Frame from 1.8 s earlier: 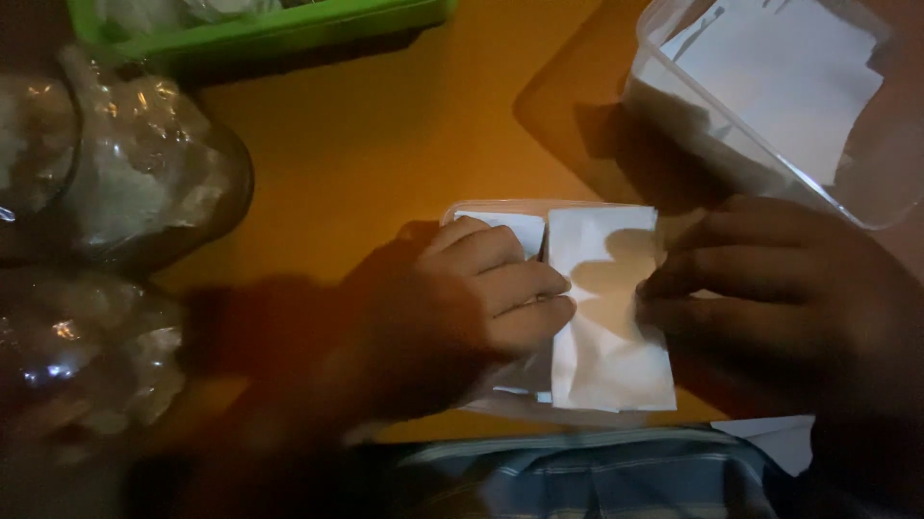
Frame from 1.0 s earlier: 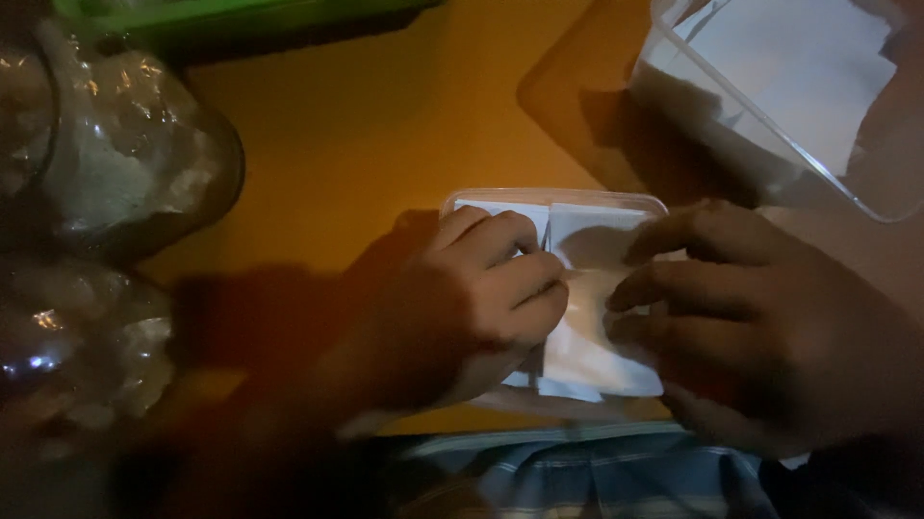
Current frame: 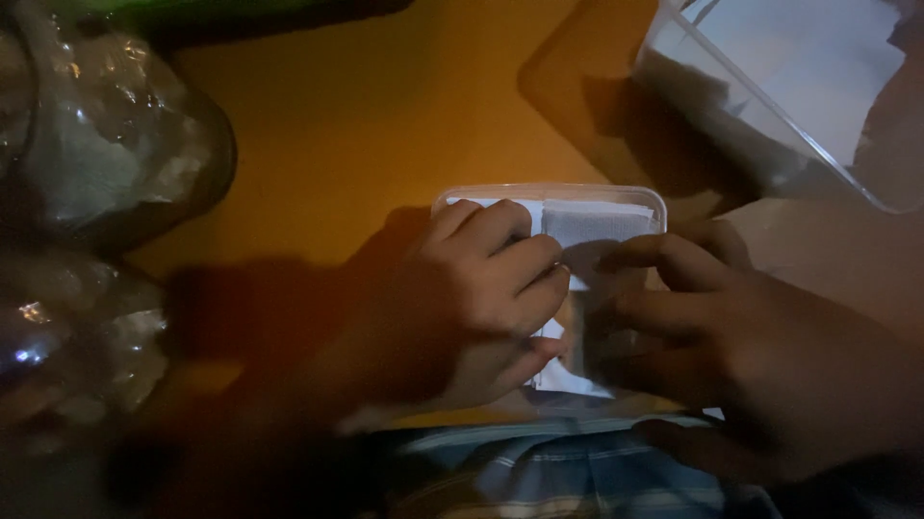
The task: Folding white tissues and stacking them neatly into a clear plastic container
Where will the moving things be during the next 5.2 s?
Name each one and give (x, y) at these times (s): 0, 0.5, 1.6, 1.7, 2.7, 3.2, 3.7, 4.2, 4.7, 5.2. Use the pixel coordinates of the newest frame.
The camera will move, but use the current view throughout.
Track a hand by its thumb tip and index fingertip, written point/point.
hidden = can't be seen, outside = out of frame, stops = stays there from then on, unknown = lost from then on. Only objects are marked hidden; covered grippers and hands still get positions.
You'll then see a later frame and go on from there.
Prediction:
white tissue: hidden hidden hidden hidden (758, 50) (781, 41) (793, 27) outside (618, 330) (579, 156)
left hand: (548, 332)/(532, 297) (560, 354)/(559, 269) (616, 340)/(599, 297) (628, 326)/(603, 301) (812, 54)/outside outside/(768, 3) (824, 10)/outside outside (549, 275)/(532, 261) (511, 283)/(461, 178)
right hand: (636, 421)/(601, 366) (631, 342)/(626, 297) (774, 335)/(772, 274) (860, 275)/(833, 205) outside (893, 76)/outside (895, 73)/outside outside (699, 420)/(676, 382) (591, 203)/(615, 187)

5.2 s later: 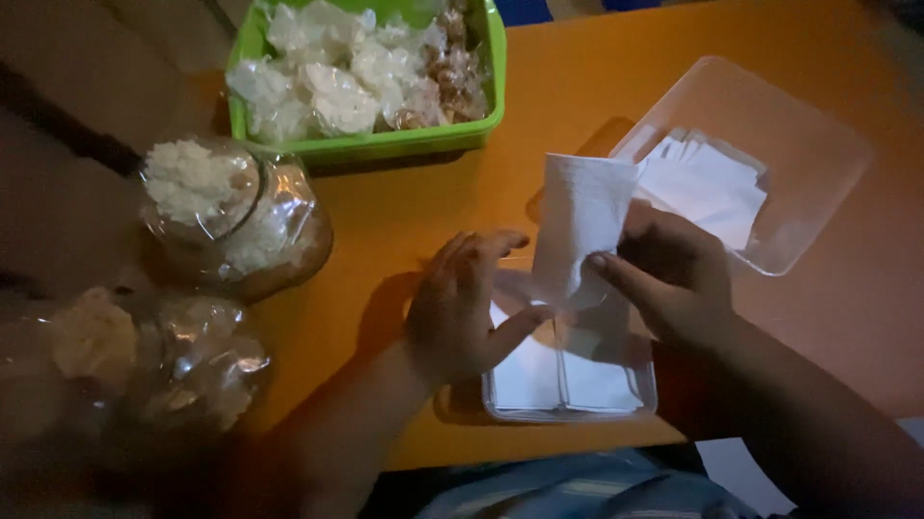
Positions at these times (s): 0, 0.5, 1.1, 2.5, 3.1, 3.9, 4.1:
white tissue: (582, 235) (543, 272) (571, 253) (542, 274) (544, 319) (529, 329) (528, 330)
left hand: (547, 305)/(519, 238) (554, 320)/(519, 272) (523, 287)/(485, 304) (490, 278)/(513, 256) (516, 279)/(525, 282) (512, 295)/(522, 286) (510, 300)/(519, 290)
right hand: (591, 263)/(605, 252) (592, 326)/(564, 308) (596, 302)/(625, 279) (619, 309)/(565, 311) (586, 353)/(564, 329) (568, 369)/(559, 356) (569, 372)/(560, 355)

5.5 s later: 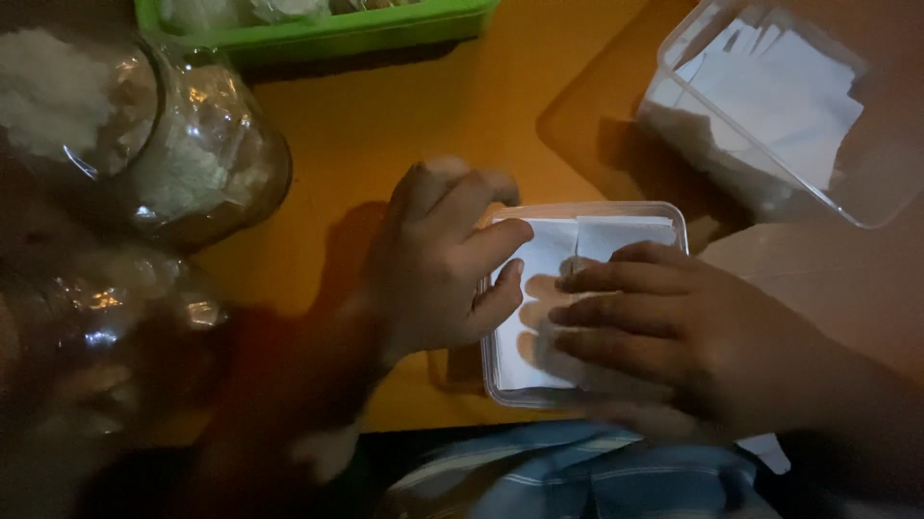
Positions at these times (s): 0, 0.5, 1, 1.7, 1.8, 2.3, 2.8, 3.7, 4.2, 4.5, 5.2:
white tissue: (621, 252) (621, 252) (621, 252) (612, 298) (613, 297) (611, 302) (626, 308) (599, 311) stops
white tissue: hidden hidden hidden hidden hidden hidden hidden (851, 100) (801, 114) (795, 114) (897, 34)
left hand: (520, 256)/(513, 237) (524, 299)/(515, 269) (549, 307)/(564, 269) (532, 347)/(533, 294) (532, 346)/(533, 296) (532, 335)/(541, 295) (533, 336)/(546, 301) (820, 112)/(811, 108) (803, 135)/(773, 109) (788, 99)/(769, 98) outside
right hand: (584, 420)/(550, 350) (579, 414)/(536, 346) (594, 408)/(554, 317) (610, 336)/(622, 336) (612, 341)/(608, 342) (611, 337)/(592, 316) (630, 340)/(657, 350) (865, 82)/(871, 58) (871, 80)/(870, 44) (872, 81)/(878, 36) outside

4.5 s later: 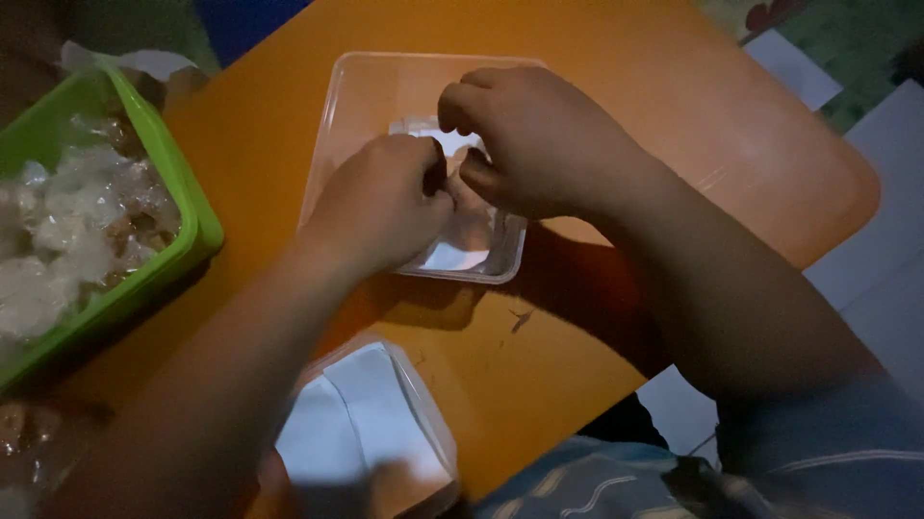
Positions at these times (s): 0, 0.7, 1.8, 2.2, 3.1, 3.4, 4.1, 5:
white tissue: (450, 199) (414, 158) (323, 352) (289, 500) (329, 459) (355, 467) (361, 467) (361, 451)
left hand: (432, 196)/(428, 196) (386, 138)/(381, 135) (325, 377)/(276, 350) (304, 498)/(270, 446) outside outside outside/(330, 501) outside/(340, 494)
right hand: (468, 162)/(452, 131) (435, 116)/(440, 108) (405, 297)/(365, 195) (300, 468)/(212, 335) (341, 369)/(321, 331) (375, 377)/(351, 347) (364, 392)/(352, 370) (398, 471)/(401, 440)

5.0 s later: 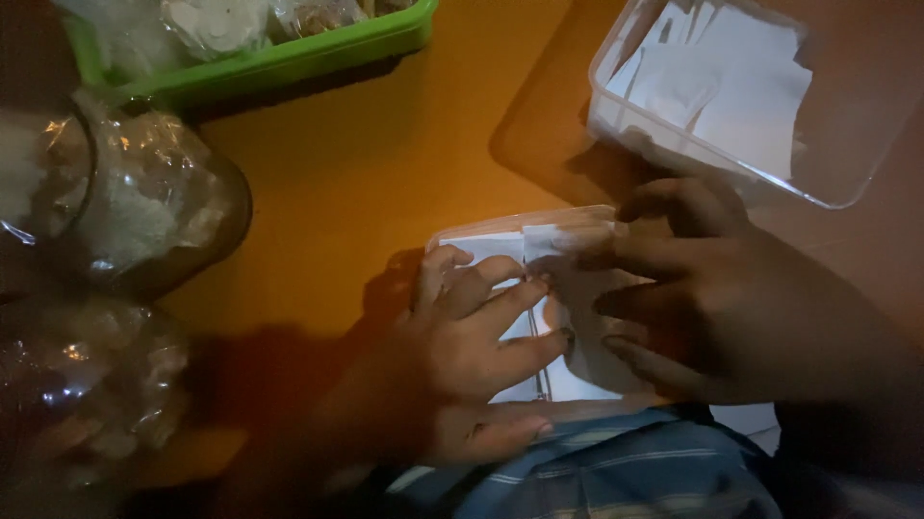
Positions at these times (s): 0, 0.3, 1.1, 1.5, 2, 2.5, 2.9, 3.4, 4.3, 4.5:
white tissue: (580, 311) (578, 313) (578, 313) (577, 312) (579, 311) (576, 311) (574, 311) (574, 309) (568, 329) (568, 329)
left hand: (550, 418)/(559, 342) (555, 420)/(559, 337) (540, 417)/(551, 341) (538, 414)/(554, 336) (548, 412)/(557, 334) (551, 417)/(558, 337) (482, 357)/(482, 324) (491, 355)/(489, 321) (707, 155)/(711, 113) (746, 81)/(747, 67)
right hand: (609, 347)/(605, 319) (616, 357)/(612, 331) (634, 377)/(624, 333) (630, 376)/(612, 329) (606, 372)/(582, 335) (600, 367)/(602, 335) (595, 374)/(570, 344) (596, 374)/(562, 256) (822, 50)/(831, 39) (788, 57)/(795, 37)

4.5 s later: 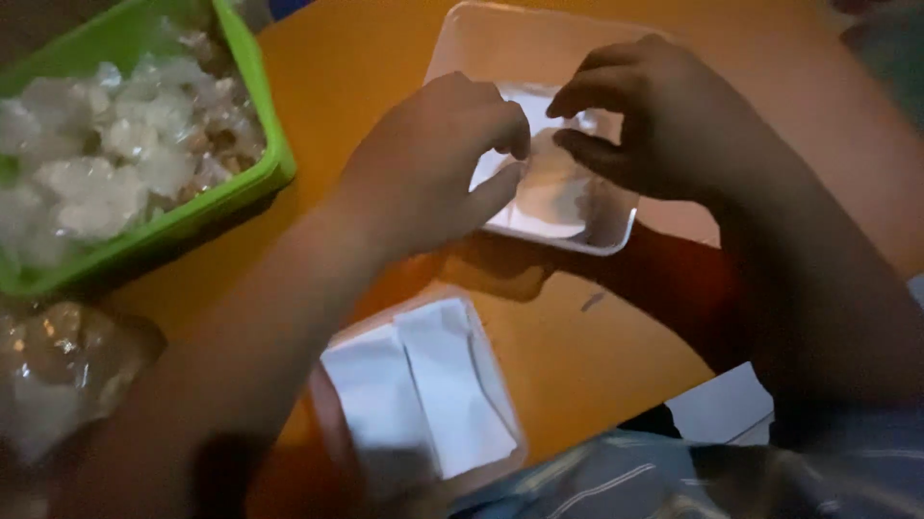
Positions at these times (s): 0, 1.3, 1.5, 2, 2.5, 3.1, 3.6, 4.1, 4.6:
white tissue: (537, 173) (555, 166) (550, 128) (543, 228) (413, 360) (375, 334) (406, 332) (410, 312) (393, 340)
left hand: (515, 168)/(514, 157) (521, 114)/(522, 112) (502, 91)/(504, 80) (485, 253)/(504, 207) (339, 379)/(340, 347) (350, 391)/(330, 378) (313, 392)/(302, 351) (317, 378)/(313, 386) (285, 367)/(313, 360)
right hand: (555, 134)/(553, 119) (579, 103)/(576, 96) (598, 79)/(606, 68) (669, 161)/(641, 152) (483, 274)/(481, 265) (432, 310)/(443, 304) (459, 289)/(453, 263) (457, 265)/(452, 257) (456, 296)/(461, 285)

